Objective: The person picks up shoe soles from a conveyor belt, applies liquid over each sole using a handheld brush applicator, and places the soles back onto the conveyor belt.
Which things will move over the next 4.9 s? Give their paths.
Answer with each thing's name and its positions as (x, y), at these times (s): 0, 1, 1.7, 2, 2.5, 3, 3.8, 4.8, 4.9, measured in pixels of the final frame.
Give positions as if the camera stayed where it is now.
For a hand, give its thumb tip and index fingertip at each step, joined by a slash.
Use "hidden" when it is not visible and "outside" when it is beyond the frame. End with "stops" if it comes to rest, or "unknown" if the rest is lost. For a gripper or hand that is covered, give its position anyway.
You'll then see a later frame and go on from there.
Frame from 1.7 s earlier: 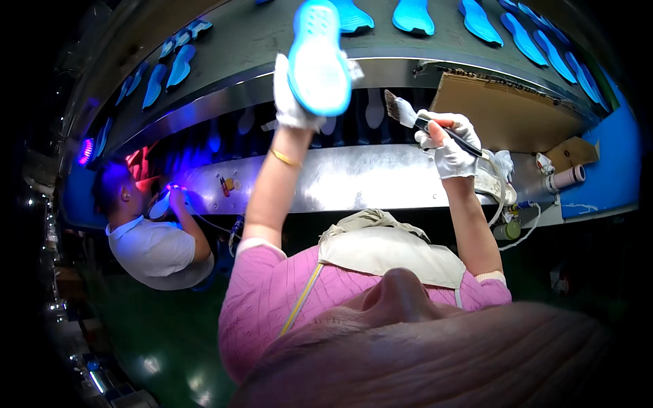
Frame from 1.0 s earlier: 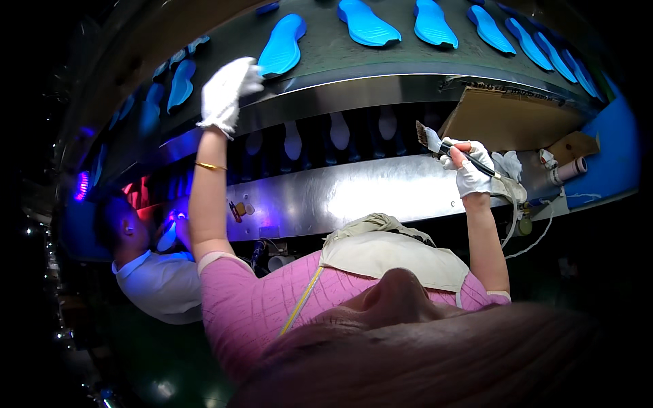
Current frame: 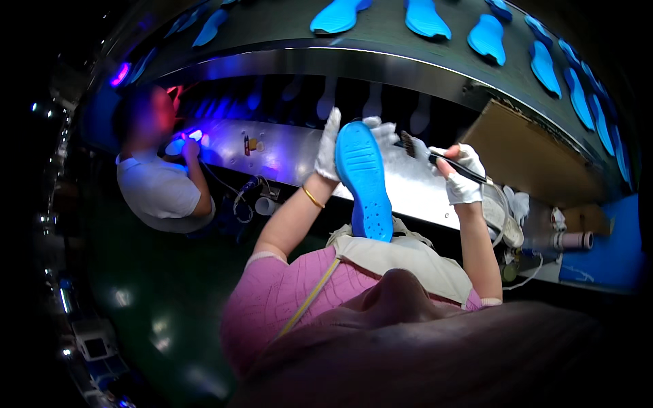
blue shoe sole: (364, 182) (387, 178) (378, 133) (366, 115) (401, 124) (408, 137) (387, 156) (393, 144) (393, 142)
black brush applicator with hose: (437, 158) (399, 180) (403, 184) (402, 186) (420, 188) (413, 177) (435, 169) (419, 181) (413, 184)
left hand: (332, 110)/(380, 116) (357, 124)/(401, 132) (335, 124)/(408, 125) (317, 123)/(394, 100) (356, 125)/(416, 114) (413, 111)/(416, 125) (375, 129)/(403, 135) (359, 112)/(403, 119) (359, 111)/(402, 118)
right hand: (438, 162)/(446, 154) (399, 182)/(405, 179) (401, 184)/(404, 181) (399, 188)/(403, 185) (414, 194)/(418, 187) (407, 188)/(407, 182) (432, 167)/(439, 162) (409, 190)/(412, 186) (406, 193)/(408, 189)

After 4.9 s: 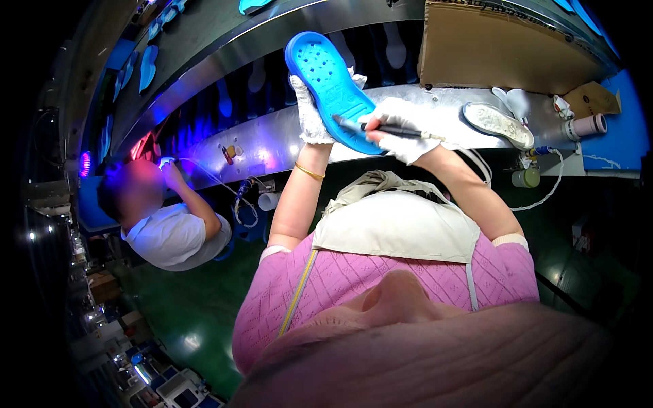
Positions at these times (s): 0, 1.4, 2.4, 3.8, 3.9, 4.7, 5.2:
blue shoe sole: (335, 94) (290, 59) (370, 74) (330, 86) (328, 82) (239, 22) (234, 0)
black brush applicator with hose: (375, 128) (378, 149) (397, 105) (359, 105) (369, 69) (334, 67) (378, 74)
left hand: (288, 80)/(340, 64) (245, 80)/(303, 41) (331, 53)/(363, 67) (292, 89)/(332, 79) (288, 87)/(331, 77) (203, 25)/(248, 6) (160, 71)/(155, 63)
right hand: (372, 140)/(373, 134) (372, 153)/(374, 145) (392, 117)/(395, 110) (363, 106)/(363, 99) (370, 82)/(370, 74) (344, 80)/(335, 75) (371, 85)/(374, 78)

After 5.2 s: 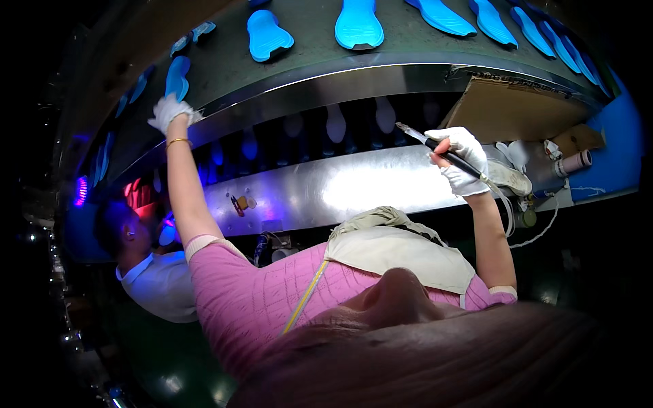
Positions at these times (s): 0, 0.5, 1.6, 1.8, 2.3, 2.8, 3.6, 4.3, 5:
blue shoe sole: (178, 79) (197, 114) (405, 195) (399, 202) (398, 197) (359, 163) (405, 153) (388, 154) (424, 186)
black brush applicator with hose: (439, 148) (430, 152) (431, 174) (422, 194) (427, 212) (429, 198) (425, 192) (435, 181) (450, 156)
left hand: (180, 102)/(174, 91) (127, 151)/(147, 138) (354, 170)/(396, 151) (347, 174)/(394, 156) (364, 189)/(399, 178) (319, 184)/(379, 131) (393, 149)/(403, 135) (380, 128)/(391, 137) (394, 165)/(417, 154)
right hand: (430, 157)/(436, 153) (419, 159)/(425, 148) (421, 183)/(426, 176) (416, 202)/(421, 194) (429, 212)/(431, 208) (423, 205)/(427, 202) (427, 205)/(428, 198) (431, 190)/(434, 185) (441, 161)/(446, 153)

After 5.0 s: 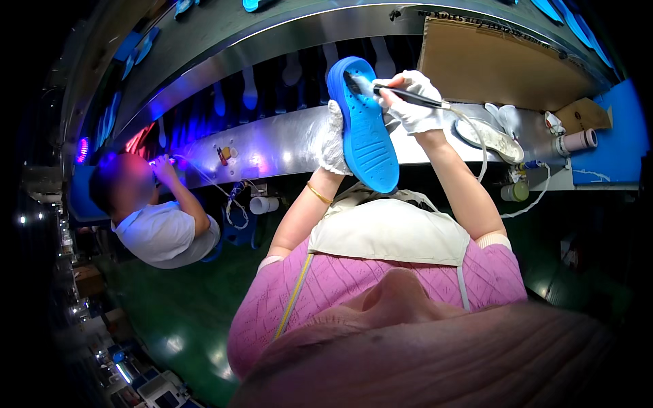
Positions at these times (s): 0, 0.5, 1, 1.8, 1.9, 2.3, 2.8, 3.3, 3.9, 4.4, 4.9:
blue shoe sole: (363, 124) (348, 109) (327, 103) (299, 72) (301, 73) (300, 71) (331, 71) (369, 89) (341, 71) (337, 83) (338, 95)
black brush applicator with hose: (390, 92) (378, 118) (373, 123) (346, 138) (357, 123) (364, 145) (358, 134) (377, 119) (373, 122) (354, 131) (379, 77)
left hand: (328, 103)/(363, 95) (300, 92)/(356, 79) (279, 93)/(334, 74) (264, 102)/(313, 62) (262, 100)/(313, 61) (259, 90)/(316, 55) (288, 65)/(338, 60) (338, 67)/(357, 79) (302, 76)/(352, 64) (299, 89)/(348, 78) (305, 99)/(344, 91)
right hand: (379, 97)/(385, 89) (366, 127)/(370, 118) (368, 127)/(369, 123) (346, 133)/(348, 131) (354, 123)/(355, 122) (360, 157)/(362, 149) (362, 139)/(356, 135) (372, 133)/(372, 129) (365, 127)/(364, 122) (350, 142)/(349, 130) (371, 84)/(374, 79)

